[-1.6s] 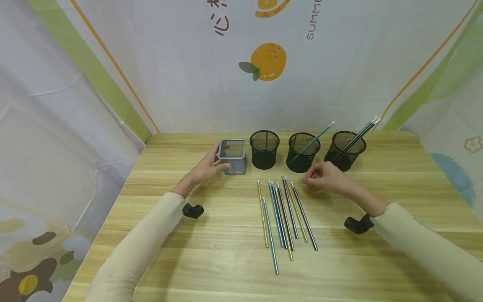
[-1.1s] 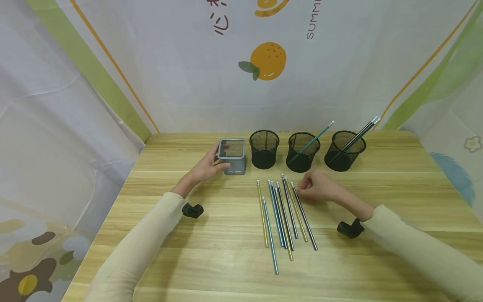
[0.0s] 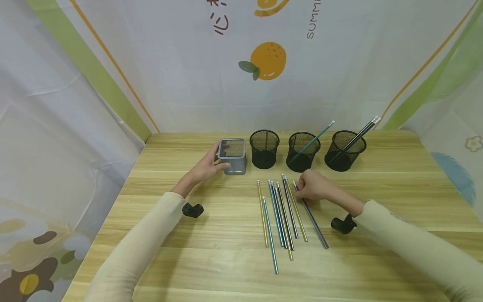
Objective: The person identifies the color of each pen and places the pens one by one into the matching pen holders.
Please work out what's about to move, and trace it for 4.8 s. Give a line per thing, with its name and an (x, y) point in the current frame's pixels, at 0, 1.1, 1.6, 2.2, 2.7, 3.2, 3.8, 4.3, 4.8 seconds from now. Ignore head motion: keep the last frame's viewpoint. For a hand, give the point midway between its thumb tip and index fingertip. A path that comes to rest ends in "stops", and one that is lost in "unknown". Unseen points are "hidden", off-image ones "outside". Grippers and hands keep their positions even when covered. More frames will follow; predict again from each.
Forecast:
dark blue pencil: (311, 215) (305, 187) (297, 163) (293, 144) (287, 138) (276, 134) (266, 148) stops
right hand: (299, 195) (298, 167) (297, 149) (297, 137) (290, 131) (280, 128) (269, 142) (268, 151) (269, 158)

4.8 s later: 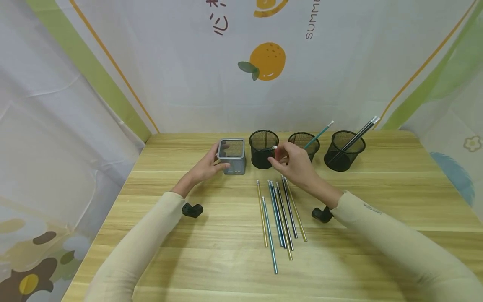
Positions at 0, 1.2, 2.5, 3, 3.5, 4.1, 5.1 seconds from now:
gold pencil: (296, 210) (296, 210) (296, 210) (296, 210) (300, 209) (303, 208) (310, 207)
right hand: (269, 158) (286, 171) (291, 195) (293, 197) (295, 199) (297, 198) (301, 194)

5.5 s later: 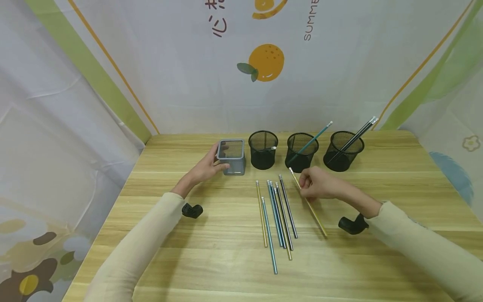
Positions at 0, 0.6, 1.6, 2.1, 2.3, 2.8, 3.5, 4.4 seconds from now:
gold pencil: (308, 203) (299, 195) (283, 180) (275, 171) (273, 168) (266, 158) (253, 153) (238, 143)
right hand: (299, 192) (293, 184) (281, 175) (274, 168) (271, 166) (265, 158) (250, 154) (234, 142)

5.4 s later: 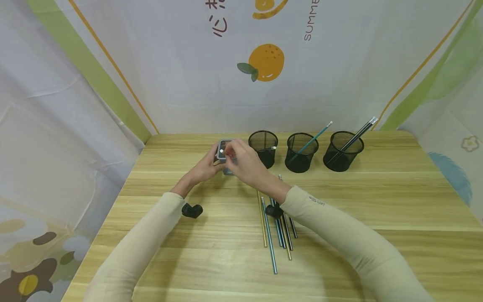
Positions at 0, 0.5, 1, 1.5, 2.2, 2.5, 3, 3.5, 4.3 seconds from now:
dark blue pencil: (292, 223) (292, 223) (292, 223) (292, 223) (292, 223) (292, 223) (292, 223) (292, 223) (292, 209)
right hand: (223, 156) (228, 159) (238, 165) (254, 169) (282, 175) (289, 176) (291, 187) (284, 195) (287, 198)

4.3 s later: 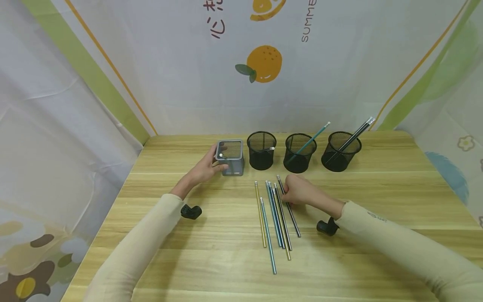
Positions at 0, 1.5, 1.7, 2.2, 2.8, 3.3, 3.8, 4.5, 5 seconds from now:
dark blue pencil: (289, 207) (301, 206) (305, 201) (309, 194) (305, 187) (301, 178) (296, 168) (295, 140) (302, 122)
right hand: (286, 199) (292, 195) (297, 192) (302, 185) (301, 178) (297, 171) (293, 165) (294, 139) (301, 121)

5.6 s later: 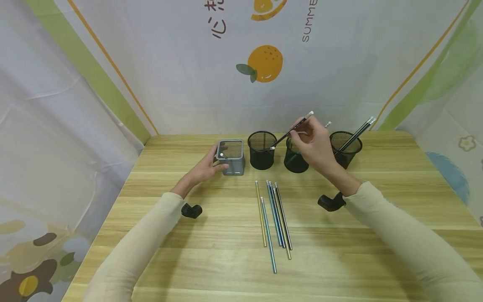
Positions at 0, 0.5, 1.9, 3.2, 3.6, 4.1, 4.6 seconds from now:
dark blue pencil: (290, 132) (277, 141) (266, 149) stops
right hand: (289, 129) (278, 137) (268, 169) (279, 203) stops

